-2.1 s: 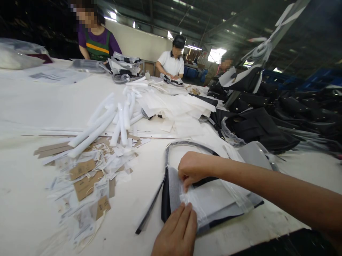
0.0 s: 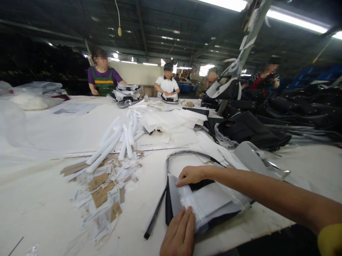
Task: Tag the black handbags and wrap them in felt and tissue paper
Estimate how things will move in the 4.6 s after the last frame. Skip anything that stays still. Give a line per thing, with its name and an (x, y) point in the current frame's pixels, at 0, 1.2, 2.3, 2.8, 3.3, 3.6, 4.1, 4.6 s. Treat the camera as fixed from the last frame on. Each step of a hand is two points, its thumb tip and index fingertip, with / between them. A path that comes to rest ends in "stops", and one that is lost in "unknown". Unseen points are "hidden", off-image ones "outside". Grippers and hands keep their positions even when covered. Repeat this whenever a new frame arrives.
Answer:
black handbag wrapped in felt and tissue: (203, 199) (214, 197) hidden hidden (241, 171) (239, 186) (244, 182) (223, 177)
left hand: (188, 229)/(194, 216) (177, 146)/(183, 150) (162, 129)/(161, 126) unknown
right hand: (177, 187)/(189, 186) (237, 200)/(231, 189) unknown

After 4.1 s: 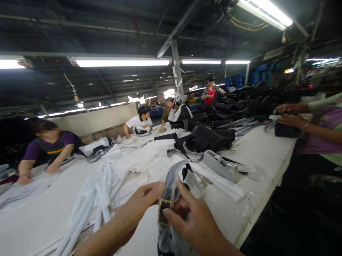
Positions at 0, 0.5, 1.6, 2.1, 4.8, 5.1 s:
black handbag wrapped in felt and tissue: (177, 210) (167, 212) (149, 225) (151, 231) (160, 195) (158, 209)
small cardboard strip: hidden (199, 184) (193, 180) (156, 193) (159, 195) (159, 195)
left hand: (166, 184)/(176, 190) (146, 171)/(148, 167) (142, 189)/(149, 186) (146, 192)/(151, 184) (153, 200)/(152, 188) (156, 197)/(154, 187)
right hand: (164, 212)/(172, 177) (206, 185)/(201, 183) (198, 181)/(196, 184) (161, 197)/(158, 199) (158, 190)/(151, 183) (158, 193)/(156, 189)

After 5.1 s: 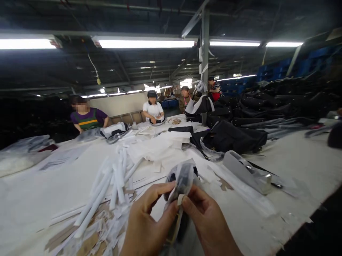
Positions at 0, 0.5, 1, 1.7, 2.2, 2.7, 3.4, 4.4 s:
black handbag wrapped in felt and tissue: (181, 217) (184, 222) (186, 213) (190, 224) hidden hidden (182, 251) (182, 255)
small cardboard strip: (181, 200) (179, 195) (174, 193) (177, 201) hidden hidden (179, 199) (181, 203)
left hand: (178, 201)/(175, 188) (175, 204)/(174, 189) (168, 209)/(170, 184) (181, 201)/(166, 187) unknown
right hand: (181, 197)/(177, 190) (180, 194)/(179, 193) (174, 199)/(179, 203) (203, 189)/(196, 182) (260, 163)/(260, 167) unknown

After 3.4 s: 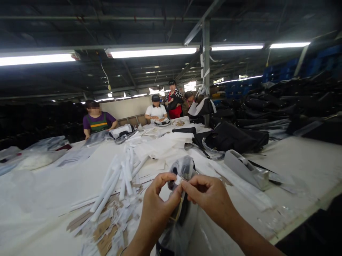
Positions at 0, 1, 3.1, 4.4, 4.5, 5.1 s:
small cardboard strip: (179, 180) (181, 182) hidden (173, 168) stops
brown hang tag with string: hidden hidden (86, 219) (196, 196) (204, 199) (210, 209)
left hand: (179, 187)/(175, 180) (183, 188)/(179, 184) (89, 189)/(92, 193) (171, 167)/(173, 170) (172, 172)/(174, 174) (172, 180)/(174, 185)
right hand: (181, 182)/(186, 196) (185, 185)/(200, 159) unknown

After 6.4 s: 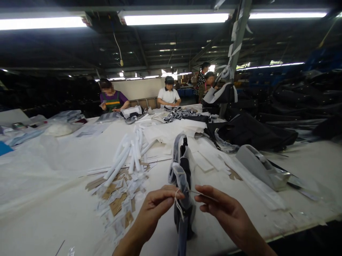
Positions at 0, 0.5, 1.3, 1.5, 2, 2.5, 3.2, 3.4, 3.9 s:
brown hang tag with string: (203, 196) (192, 192) (184, 186) (183, 185) (182, 190) (182, 196) (185, 200) (185, 199) (199, 226)
left hand: (173, 199)/(179, 197) (184, 192)/(184, 186) (181, 188)/(180, 180) (181, 189)/(178, 180) (181, 194)/(189, 187) (178, 203)/(187, 199) (183, 202)/(170, 197) (186, 200)/(178, 195) (194, 247)/(195, 244)
right hand: (211, 202)/(201, 189) (198, 186)/(193, 190) (183, 182)/(182, 164) (183, 182)/(181, 165) (186, 178)/(175, 166) (188, 187)/(182, 173) (199, 191)/(197, 182) (194, 194)/(188, 182) (193, 212)/(191, 188)

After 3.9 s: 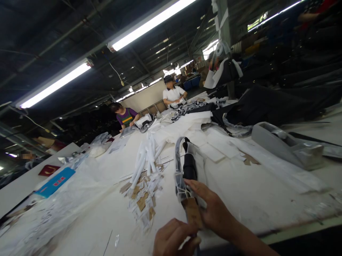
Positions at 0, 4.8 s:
black handbag wrapped in felt and tissue: (191, 188) (110, 138)
black handbag with gold studs: (281, 107) (210, 178)
left hand: (187, 230)/(190, 228) (172, 170)/(181, 166)
right hand: (193, 202)/(186, 181) (188, 88)/(188, 87)

